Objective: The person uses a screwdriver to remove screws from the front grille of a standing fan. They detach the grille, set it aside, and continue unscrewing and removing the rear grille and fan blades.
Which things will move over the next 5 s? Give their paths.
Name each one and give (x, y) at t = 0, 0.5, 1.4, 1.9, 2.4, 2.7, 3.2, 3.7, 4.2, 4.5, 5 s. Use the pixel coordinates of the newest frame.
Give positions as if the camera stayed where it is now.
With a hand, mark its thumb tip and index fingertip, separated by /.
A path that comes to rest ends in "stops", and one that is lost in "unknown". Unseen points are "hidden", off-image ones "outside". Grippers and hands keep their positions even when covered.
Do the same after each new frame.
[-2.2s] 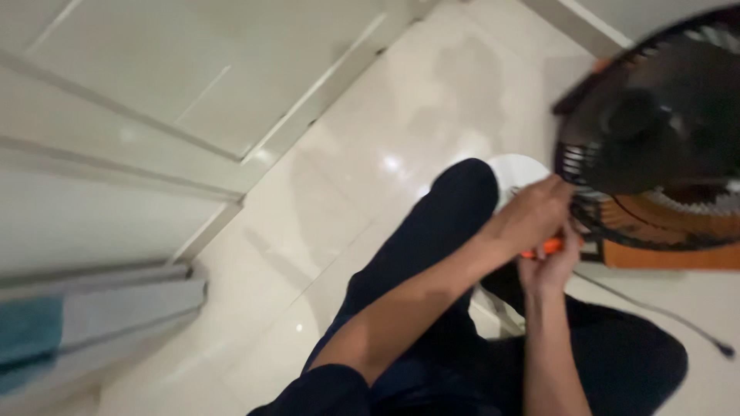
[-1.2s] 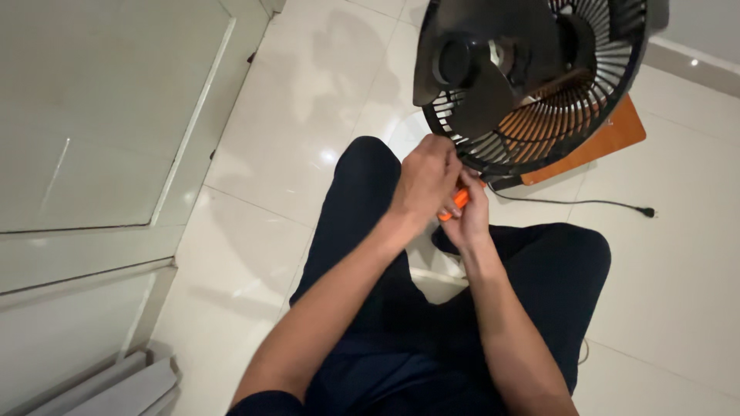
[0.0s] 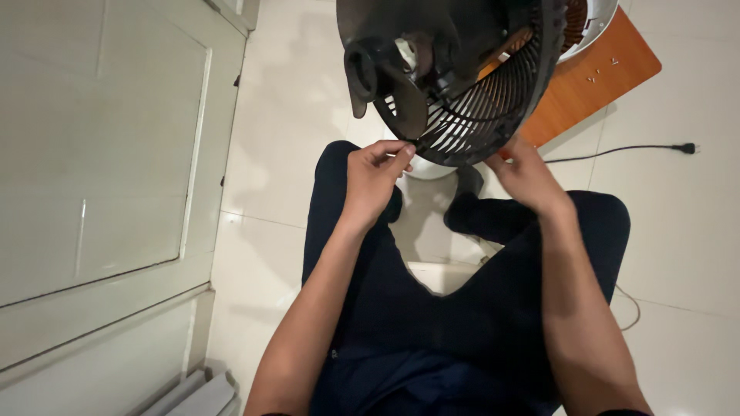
orange-handled screwdriver: (504, 153) hidden hidden hidden hidden hidden hidden hidden hidden hidden (491, 104)
left hand: (411, 150)/(414, 149) (410, 150)/(413, 149) (404, 146)/(412, 132) (411, 139)/(399, 133) (402, 142)/(400, 132) (400, 139)/(397, 132) (402, 142)/(400, 134) (404, 144)/(401, 136) (406, 146)/(402, 129) (412, 153)/(406, 130) (412, 157)/(407, 134)
right hand: (487, 157)/(478, 146) (481, 151)/(476, 125) (513, 105)/(502, 95) (517, 98)/(499, 95) (515, 106)/(497, 106) (521, 116)/(497, 114) (523, 118)/(498, 117) (510, 110)/(490, 107) (537, 128)/(516, 119) (519, 117)/(502, 107) (514, 105)/(489, 101)

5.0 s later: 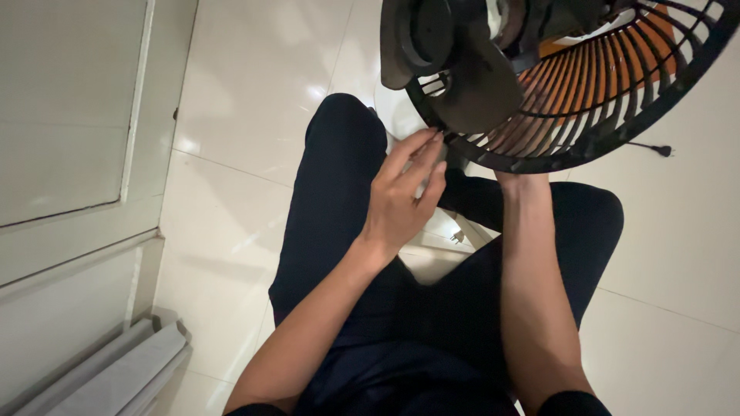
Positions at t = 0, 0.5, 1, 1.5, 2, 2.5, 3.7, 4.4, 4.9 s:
orange-handled screwdriver: (517, 98) (511, 102) (500, 97) (498, 95) (497, 102) (483, 98) (468, 97) (475, 102) (479, 105)
left hand: (441, 166)/(440, 137) (440, 165)/(440, 138) (443, 168)/(442, 135) (438, 167)/(439, 138) (437, 169)/(437, 137) (432, 166)/(433, 134) (424, 175)/(425, 143) (425, 180)/(430, 145) (422, 182)/(434, 148)
right hand: (544, 104)/(515, 94) (539, 105)/(513, 98) (532, 105)/(512, 93) (538, 110)/(518, 90) (535, 111)/(519, 88) (510, 101)/(493, 88) (492, 103)/(482, 88) (493, 102)/(484, 90) (499, 102)/(477, 91)

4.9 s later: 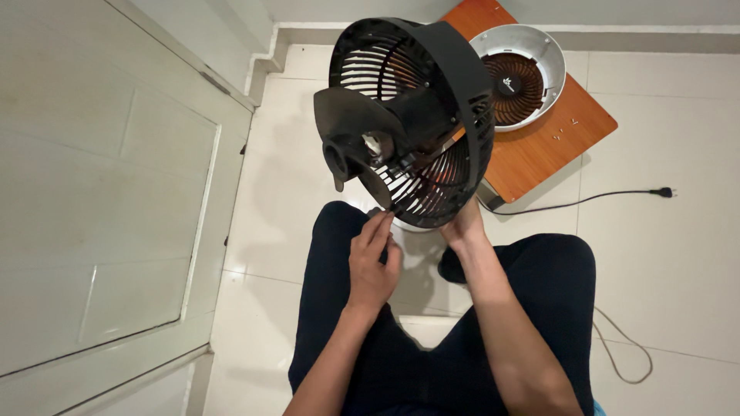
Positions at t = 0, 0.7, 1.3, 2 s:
orange-handled screwdriver: (437, 180) (437, 203) (436, 222) (539, 187)
left hand: (391, 242)/(392, 214) (400, 242)/(391, 210) (399, 234)/(391, 213) (438, 236)/(436, 229)
right hand: (451, 175)/(433, 171) (449, 184)/(436, 178) (440, 203)/(421, 200) (532, 169)/(520, 168)

